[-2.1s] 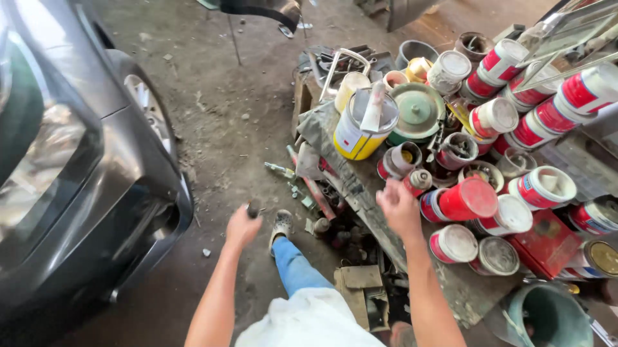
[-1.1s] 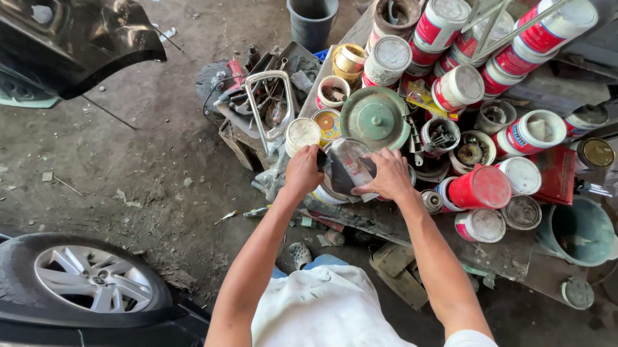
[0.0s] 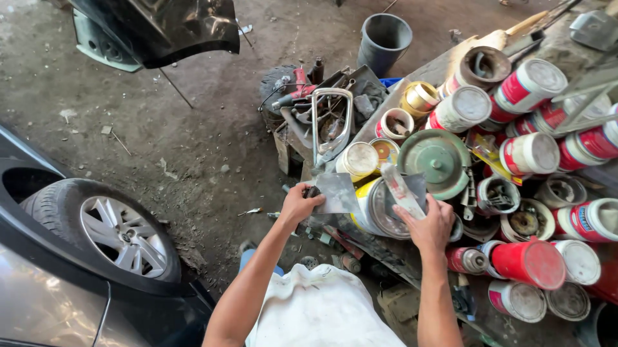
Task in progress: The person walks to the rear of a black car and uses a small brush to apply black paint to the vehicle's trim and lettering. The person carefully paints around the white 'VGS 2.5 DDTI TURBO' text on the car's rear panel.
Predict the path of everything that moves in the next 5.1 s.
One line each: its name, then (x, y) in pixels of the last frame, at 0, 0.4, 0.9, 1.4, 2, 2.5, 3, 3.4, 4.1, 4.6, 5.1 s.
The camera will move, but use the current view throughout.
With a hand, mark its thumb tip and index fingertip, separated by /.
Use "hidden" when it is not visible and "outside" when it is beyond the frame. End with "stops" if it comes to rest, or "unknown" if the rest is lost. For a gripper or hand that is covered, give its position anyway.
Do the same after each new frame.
flat grey metal spreader: (335, 193) (269, 154) (179, 65) outside outside outside outside outside outside outside outside
small black sanding block: (312, 192) (252, 157) (158, 64) outside outside outside outside outside outside outside outside
left hand: (324, 198)/(317, 193) (262, 160)/(258, 156) (167, 61)/(167, 58) outside outside outside outside outside outside outside outside
right hand: (395, 211)/(429, 194) (319, 160)/(345, 137) (181, 72)/(188, 70) outside outside outside outside outside outside outside outside

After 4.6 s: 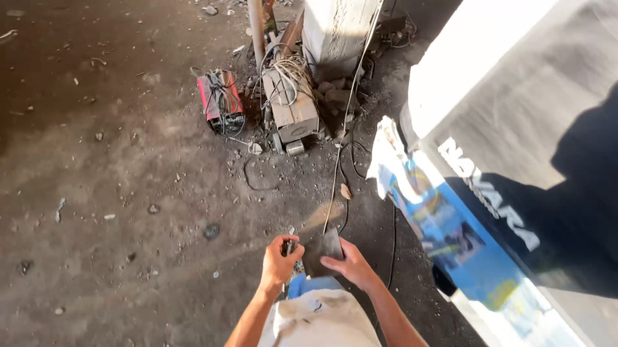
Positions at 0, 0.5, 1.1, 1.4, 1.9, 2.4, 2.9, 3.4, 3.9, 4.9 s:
flat grey metal spreader: (323, 254) (324, 91) (400, 31) (455, 3) outside outside outside outside outside outside
small black sanding block: (288, 248) (296, 103) (384, 23) outside outside outside outside outside outside outside
left hand: (302, 248)/(297, 240) (306, 102)/(304, 102) (390, 26)/(388, 26) outside outside outside outside outside outside outside
right hand: (322, 260)/(321, 248) (322, 99)/(322, 93) (400, 30)/(396, 34) (455, 1)/(453, 4) outside outside outside outside outside outside

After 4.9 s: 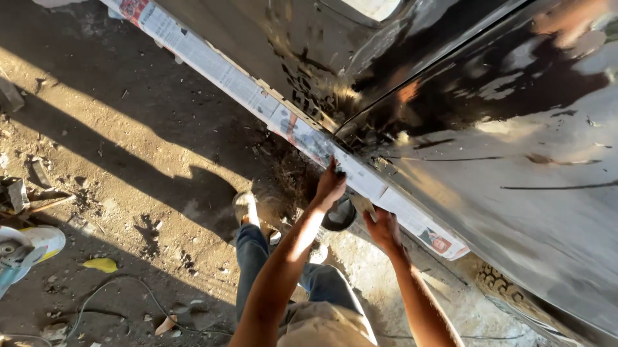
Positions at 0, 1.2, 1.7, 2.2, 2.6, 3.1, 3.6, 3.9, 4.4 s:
flat grey metal spreader: (362, 204) (342, 159) (329, 150) (327, 143) (327, 145) (332, 142) stops
small black sanding block: (339, 172) (321, 151) (289, 132) (284, 119) (284, 117) (284, 117) (286, 119) (285, 119) (277, 121)
left hand: (344, 174)/(331, 154) (327, 153)/(320, 131) (300, 130)/(288, 116) (297, 121)/(286, 107) (295, 118)/(284, 105) (295, 118)/(284, 106) (297, 118)/(286, 107) (297, 121)/(286, 107) (289, 119)/(275, 109)
right hand: (365, 207)/(369, 203) (334, 157)/(341, 152) (320, 153)/(321, 142) (320, 147)/(316, 137) (323, 148)/(319, 137) (324, 147)/(323, 138) (321, 143)/(321, 137) stops

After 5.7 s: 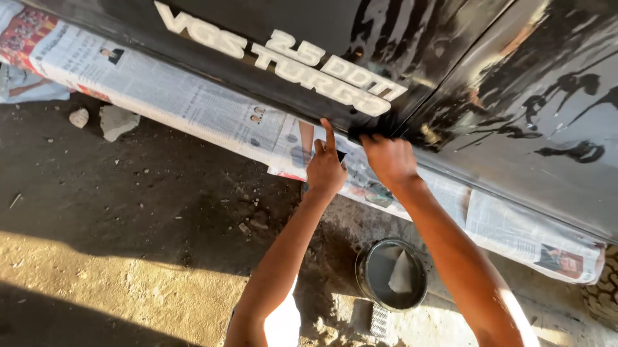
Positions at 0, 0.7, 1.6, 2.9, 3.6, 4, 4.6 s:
flat grey metal spreader: (375, 136) (423, 164) (412, 149) (384, 143) (381, 143) (389, 141) (484, 240)
small black sanding block: (339, 156) (385, 177) (374, 169) (362, 161) (361, 161) (360, 163) (385, 161)
left hand: (341, 162)/(323, 119) (385, 180)/(376, 141) (369, 179)/(372, 143) (358, 165)/(356, 145) (359, 165)/(355, 148) (354, 169)/(355, 143) (391, 165)/(355, 132)
right hand: (374, 148)/(369, 143) (414, 169)/(415, 159) (396, 158)/(393, 149) (378, 152)/(372, 144) (381, 155)/(373, 145) (378, 148)/(372, 141) (477, 244)/(485, 248)

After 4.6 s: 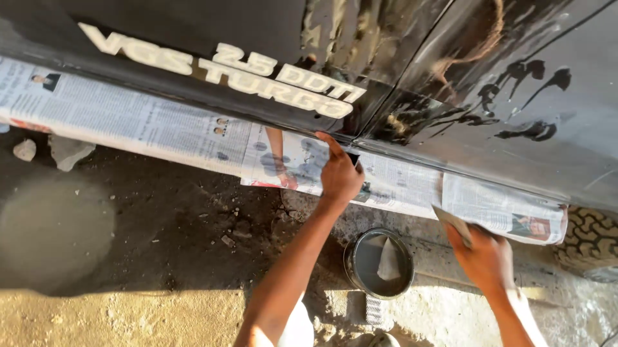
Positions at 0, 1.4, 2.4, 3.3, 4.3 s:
small black sanding block: (352, 159) (357, 243) hidden hidden hidden
wet grey sandpaper piece: (388, 261) (361, 279) (371, 150) (361, 147) (373, 169)
left hand: (359, 162)/(319, 134) (366, 243)/(357, 242) (321, 249)/(314, 243) (316, 251)/(309, 245) (325, 244)/(321, 239)
right hand: (449, 229)/(457, 231) (387, 274)/(394, 244) (361, 139)/(379, 147) (356, 143)/(374, 155) (368, 154)/(384, 164)

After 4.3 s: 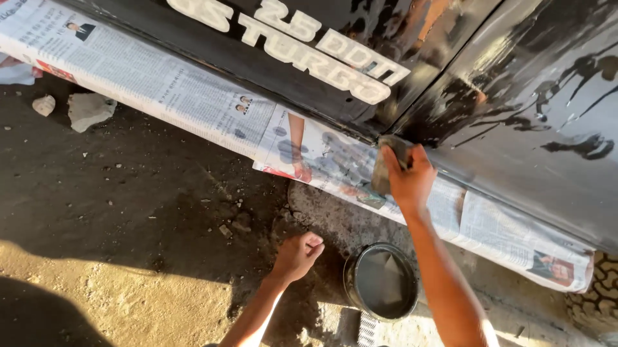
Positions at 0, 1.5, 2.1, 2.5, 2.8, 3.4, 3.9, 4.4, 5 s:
wet grey sandpaper piece: (388, 162) (397, 132) (384, 138) (380, 141) (396, 137) (394, 147) (399, 140) (395, 142) (424, 168)
left hand: (323, 244)/(320, 239) (425, 67)/(457, 7) (428, 70)/(456, 16) (424, 70)/(449, 18) (429, 71)/(456, 16) (426, 73)/(449, 19) (424, 69)/(453, 17) (426, 70)/(455, 18) (416, 148)/(389, 106)
right hand: (384, 150)/(400, 162) (384, 125)/(401, 132) (386, 135)/(394, 135) (385, 139)/(394, 139) (389, 135)/(405, 146) (387, 135)/(402, 148) (390, 132)/(407, 146) (384, 135)/(399, 148) (419, 171)/(424, 153)

